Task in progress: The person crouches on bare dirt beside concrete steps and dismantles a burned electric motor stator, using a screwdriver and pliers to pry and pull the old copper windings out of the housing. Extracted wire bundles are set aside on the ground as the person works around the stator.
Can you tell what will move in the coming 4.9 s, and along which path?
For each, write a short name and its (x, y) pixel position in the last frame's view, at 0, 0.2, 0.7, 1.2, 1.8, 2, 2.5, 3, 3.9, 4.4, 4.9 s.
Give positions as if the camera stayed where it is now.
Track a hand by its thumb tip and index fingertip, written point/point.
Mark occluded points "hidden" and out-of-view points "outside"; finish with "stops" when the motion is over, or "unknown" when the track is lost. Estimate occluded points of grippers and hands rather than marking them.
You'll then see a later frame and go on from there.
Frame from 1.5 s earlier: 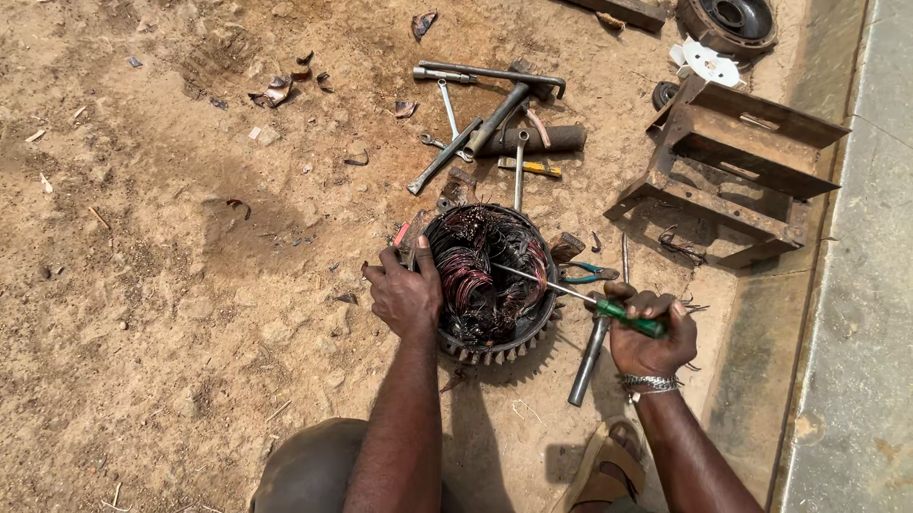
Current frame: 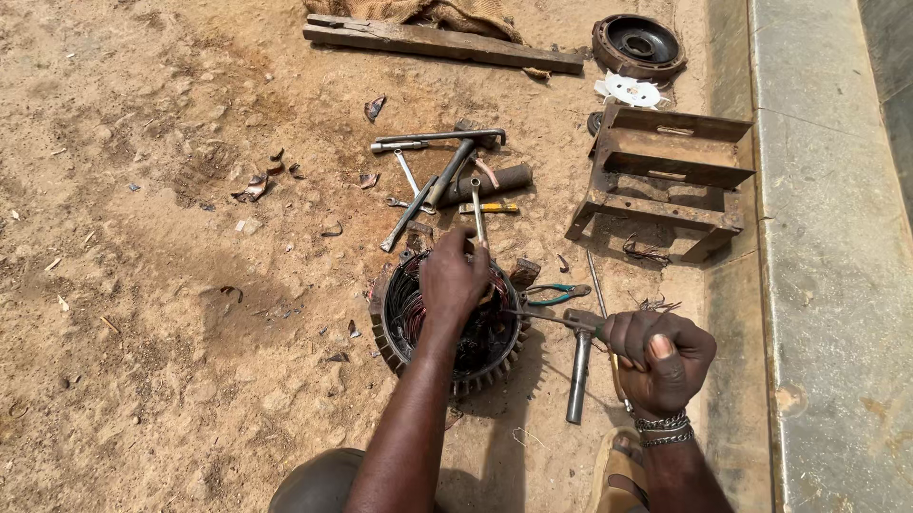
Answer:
green-handled screwdriver: (571, 322) (588, 335) (588, 338) (644, 314) (638, 362) (648, 358) (652, 371) stops
teal-handled pliers: (561, 294) (561, 294) (561, 294) (561, 294) (561, 294) (561, 294) (561, 294) (561, 294) (528, 243) (492, 271) (473, 293)
left hand: (478, 250)/(465, 239) (496, 289)/(489, 277) (490, 230)/(497, 210) (375, 254)/(324, 221) (367, 290)/(362, 296) (368, 299)/(361, 307) (367, 305)/(361, 313) (361, 306)/(351, 319) (462, 263)/(453, 225) (444, 232)/(444, 227) (443, 247)/(425, 238)
right hand: (655, 338)/(645, 362) (643, 331)/(640, 362) (626, 325)/(628, 357) (680, 310)/(670, 332) (577, 398)/(589, 402) (584, 392)/(607, 401) (580, 381)/(591, 384) (560, 338)/(560, 305) (540, 246)/(532, 230) (520, 260)/(515, 255) (502, 283)/(497, 287)

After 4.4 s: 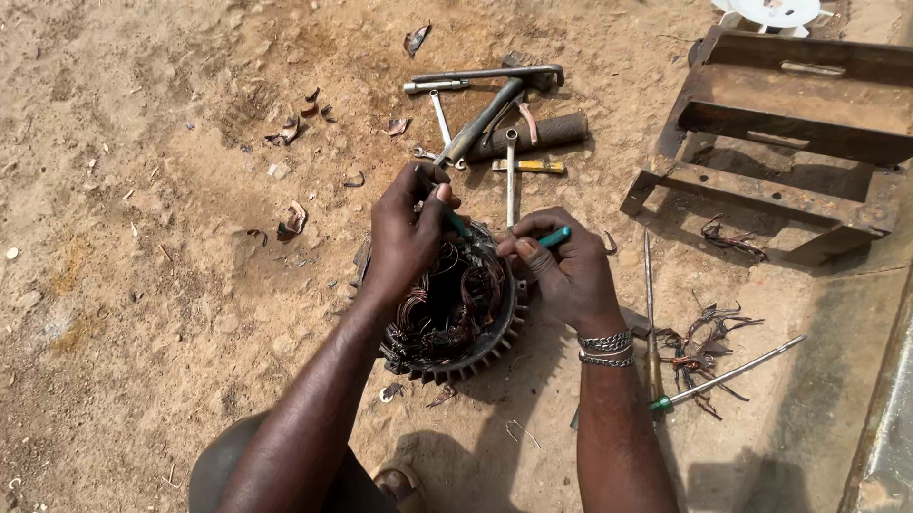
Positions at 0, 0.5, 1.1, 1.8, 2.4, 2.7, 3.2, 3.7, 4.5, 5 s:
teal-handled pliers: (492, 248) (487, 266) (487, 270) (485, 273) (486, 266) (482, 270) (484, 267) (499, 269) (522, 258) hidden
left hand: (441, 195)/(444, 189) (460, 207)/(442, 195) (455, 196)/(444, 183) (452, 209)/(443, 203) (455, 198)/(444, 192) (450, 206)/(439, 195) (442, 201)/(443, 197) (460, 196)/(460, 192) (527, 249)/(467, 186) (506, 254)/(452, 195)
right hand: (517, 243)/(515, 233) (510, 261)/(508, 264) (518, 262)/(515, 267) (534, 268)/(532, 272) (527, 276)/(529, 276) (508, 279)/(508, 280) (485, 275)/(494, 275) (513, 258)/(514, 267) (494, 234)/(491, 211) (462, 237)/(457, 203)

